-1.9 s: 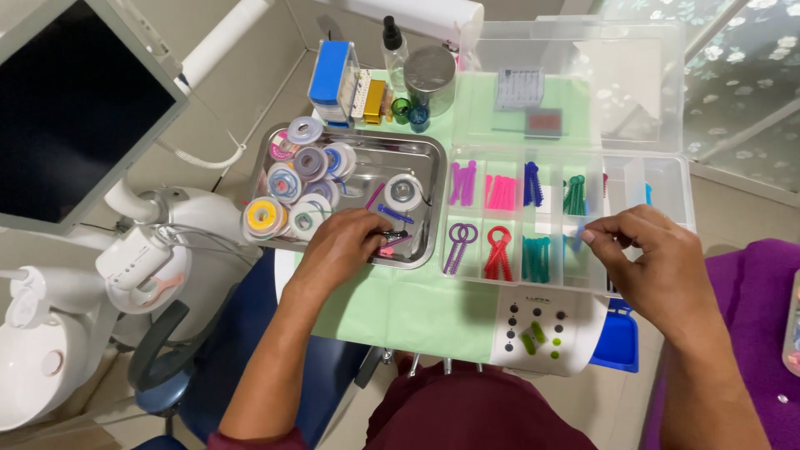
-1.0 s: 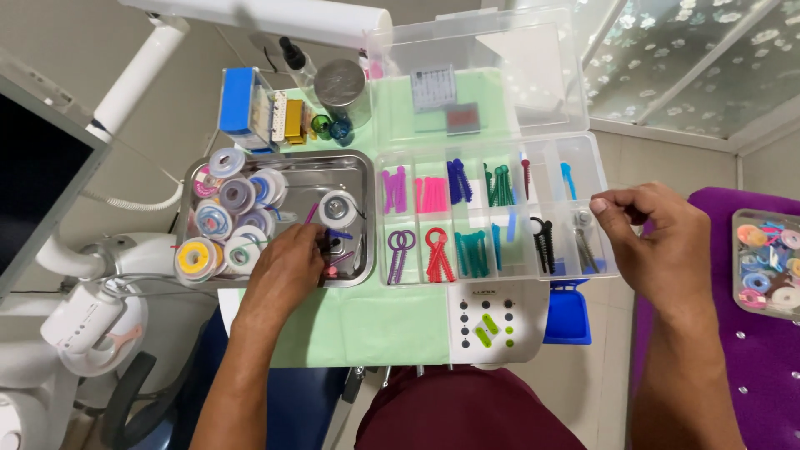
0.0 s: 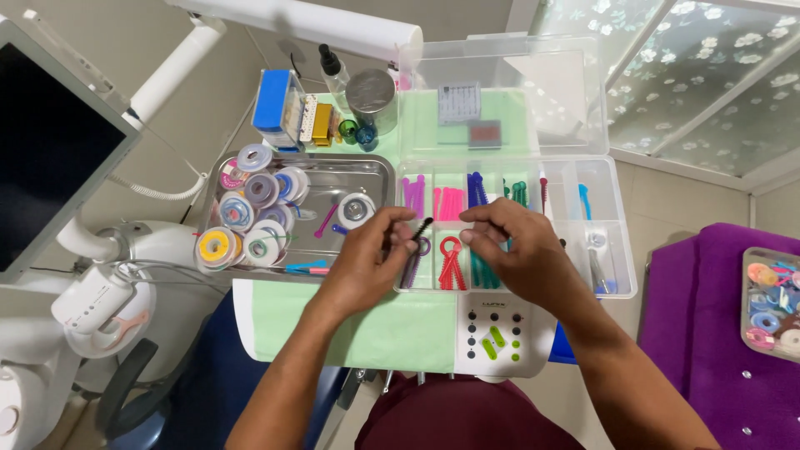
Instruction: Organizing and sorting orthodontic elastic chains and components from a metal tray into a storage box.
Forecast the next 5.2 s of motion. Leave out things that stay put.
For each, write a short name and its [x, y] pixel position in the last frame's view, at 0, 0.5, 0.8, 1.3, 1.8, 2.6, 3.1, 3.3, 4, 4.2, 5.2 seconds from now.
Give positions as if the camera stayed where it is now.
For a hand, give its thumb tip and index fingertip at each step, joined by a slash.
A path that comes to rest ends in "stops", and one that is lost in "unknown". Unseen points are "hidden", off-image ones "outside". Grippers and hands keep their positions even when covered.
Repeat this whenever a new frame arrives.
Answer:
black ligature tie stick: [422, 228] [563, 235] [561, 253] hidden hidden hidden hidden hidden hidden hidden hidden
magenta ligature tie stick: [325, 220] [325, 220] [325, 220] [325, 220] [325, 220] [325, 220] [325, 220] [328, 212] [402, 253] [414, 259] [500, 217]
left hand: [405, 242]/[411, 216] [409, 243]/[407, 214] [375, 242]/[372, 221] [326, 264]/[327, 249] [303, 265]/[306, 260] [319, 272]/[318, 267] [321, 226]/[318, 220] [322, 229]/[320, 216] [384, 245]/[410, 232] [400, 245]/[423, 215] [492, 193]/[502, 172]
right hand: [467, 234]/[468, 219] [580, 213]/[578, 213] [577, 243]/[570, 245] [559, 224]/[555, 217] [538, 227]/[536, 216] [547, 225]/[548, 221] [552, 229]/[551, 224] [553, 228]/[552, 222] [549, 234]/[546, 227] [552, 234]/[551, 228] [630, 221]/[632, 218]

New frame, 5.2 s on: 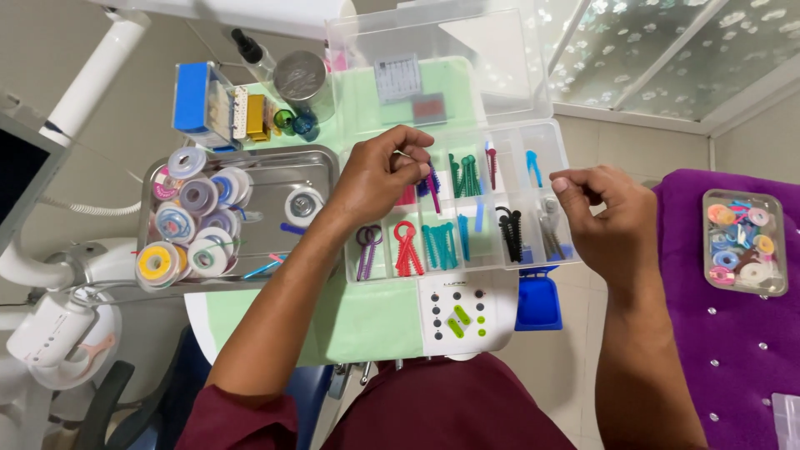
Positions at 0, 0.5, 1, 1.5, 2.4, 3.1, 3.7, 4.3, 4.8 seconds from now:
magenta ligature tie stick: [434, 191] [478, 185] [481, 229] [413, 258] [253, 237] [266, 233] [276, 231] [251, 215] [260, 196]
purple ligature tie stick: [298, 255] [298, 255] [298, 255] [298, 255] [298, 255] [298, 255] hidden hidden [274, 234]
left hand: [421, 168]/[429, 145] [469, 160]/[473, 134] [477, 208]/[485, 184] [394, 247]/[384, 229] [207, 230]/[202, 221] [299, 261]/[290, 260] [271, 234]/[274, 237] [247, 222]/[243, 223] [260, 247]/[259, 231]
right hand: [556, 180]/[559, 177] [585, 180]/[585, 178] [567, 173]/[566, 170] [430, 265]/[421, 236] [375, 250]/[375, 234] [386, 249]/[387, 236] [429, 244]/[430, 230] [433, 249]/[433, 232] [436, 250]/[435, 234]

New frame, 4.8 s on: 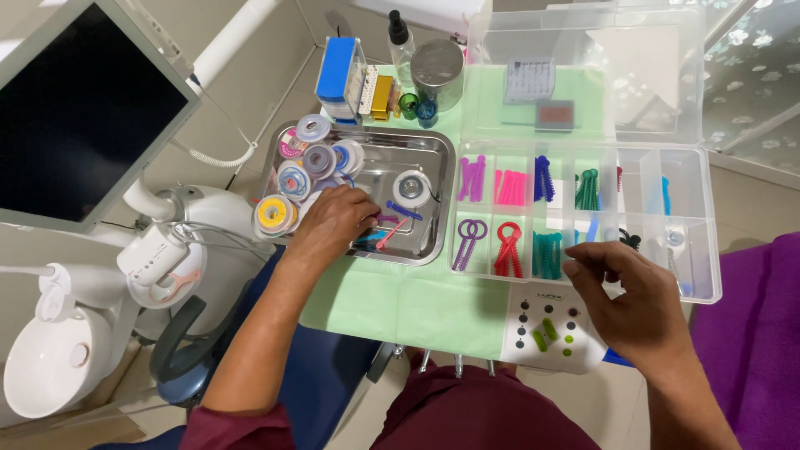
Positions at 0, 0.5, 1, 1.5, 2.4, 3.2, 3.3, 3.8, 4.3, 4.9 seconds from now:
magenta ligature tie stick: [382, 180] [391, 164] stops
purple ligature tie stick: [386, 219] [389, 163] [395, 167] stops
dark blue ligature tie stick: [404, 210] [404, 210] [409, 213] [440, 214] [562, 185] stops
salmon pink ligature tie stick: [389, 235] [389, 235] [389, 235] hidden hidden [404, 234] [404, 230] [477, 219] [513, 200] [390, 167]
left hand: [372, 228]/[375, 213] [383, 175]/[376, 169] [394, 217]/[393, 204] [422, 224]/[415, 216] [524, 148]/[538, 130] [394, 247]/[383, 240] [393, 241]/[383, 239] [457, 222]/[466, 211] [497, 190]/[506, 182] [371, 164]/[362, 157]
right hand: [569, 266]/[569, 250] [564, 267]/[565, 249] [555, 268]/[557, 255] [555, 275]/[555, 263] [652, 276]/[654, 263] [545, 256]/[546, 245] [548, 257]/[549, 246] [695, 227]/[694, 224] [730, 245]/[727, 242] [719, 235]/[714, 237]

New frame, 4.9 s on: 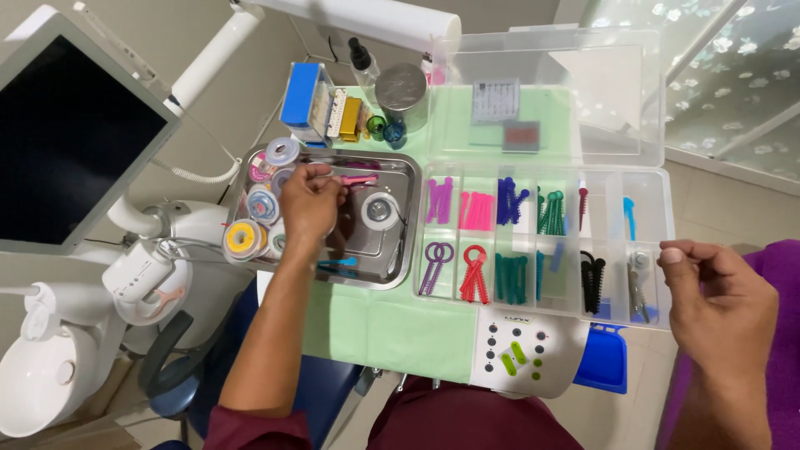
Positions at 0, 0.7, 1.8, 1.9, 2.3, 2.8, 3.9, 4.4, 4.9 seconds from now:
cyan ligature tie stick: [338, 262] [345, 258] [421, 253] [426, 254] [454, 279] [416, 234] [654, 205] [627, 210] [627, 210]
left hand: [337, 178]/[330, 171] [335, 262]/[333, 251] [421, 260]/[424, 235] [425, 262]/[428, 235] [446, 301]/[449, 263] [399, 248]/[396, 224] [605, 232]/[593, 207] [411, 223]/[399, 209] [360, 251]/[349, 245]
right hand: [671, 249]/[668, 251] [634, 244]/[637, 242] [519, 272]/[520, 261] [505, 270]/[505, 263] [461, 288]/[462, 278] [608, 257]/[610, 251] [687, 186]/[683, 190] [693, 174]/[691, 170] [684, 206]/[694, 208]

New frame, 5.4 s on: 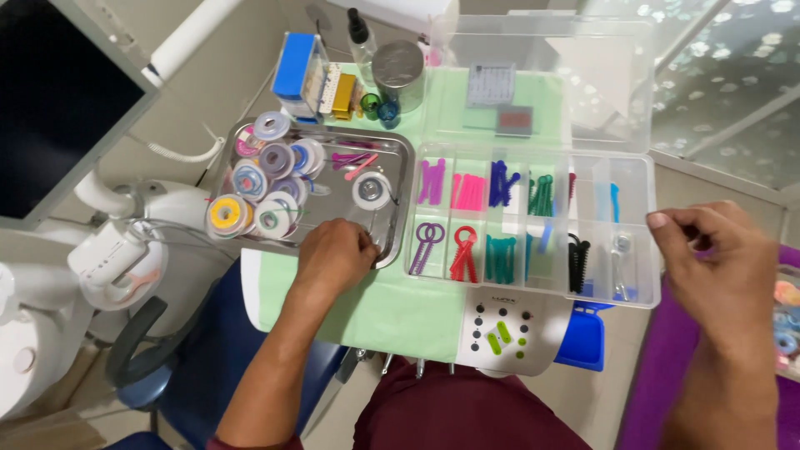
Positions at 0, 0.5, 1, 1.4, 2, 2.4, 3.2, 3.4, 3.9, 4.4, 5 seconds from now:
salmon pink ligature tie stick: [362, 165] [362, 165] [362, 165] [362, 165] [362, 165] [362, 165] [378, 158] [377, 156] [362, 144] [364, 142] [392, 163]
grey ligature tie stick: [379, 244] [497, 210] [640, 273] [659, 276] hidden hidden hidden hidden hidden hidden hidden
left hand: [374, 252]/[367, 251] [484, 213]/[475, 206] [649, 245]/[649, 248] [640, 229]/[643, 222] [372, 211]/[368, 198] [348, 174]/[352, 151] [366, 162]/[375, 145] [360, 159]/[370, 143] [355, 152]/[356, 138] [358, 153]/[362, 138] [373, 143]/[382, 125]
right hand: [659, 219]/[665, 220] [712, 248]/[720, 246] [747, 249]/[751, 251] [693, 241]/[695, 237] [638, 248]/[638, 237] [640, 247]/[634, 236] [647, 278]/[656, 268] [648, 280]/[657, 270] [649, 282]/[656, 270] [648, 272]/[651, 267] [652, 281]/[654, 276]

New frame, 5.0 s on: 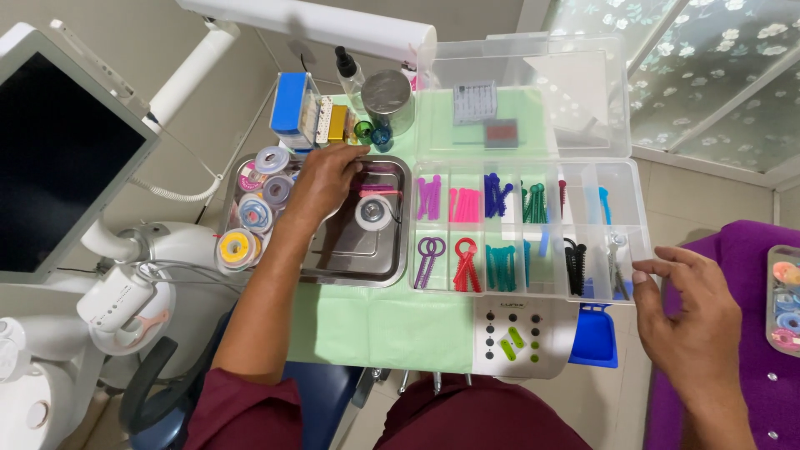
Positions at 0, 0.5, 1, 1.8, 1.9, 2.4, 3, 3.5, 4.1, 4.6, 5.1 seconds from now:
small metal tray of colorful spools: [784, 300] [784, 300] [784, 300] [784, 300] [784, 300] [784, 300] [784, 300] [784, 300] [784, 300] [772, 340] [733, 330]
left hand: [361, 169]/[369, 152] [363, 192]/[363, 182] [370, 186]/[371, 178] [368, 187]/[371, 178] [367, 187]/[370, 180] [338, 192]/[337, 184] [617, 352]/[629, 345] outside [792, 383]/[786, 373] outside [751, 317]/[733, 312]
right hand: [641, 276]/[642, 271] [629, 273]/[630, 265] [628, 275]/[628, 268] [633, 291]/[635, 285] [631, 294]/[634, 287] [689, 342]/[696, 332] outside outside outside outside outside

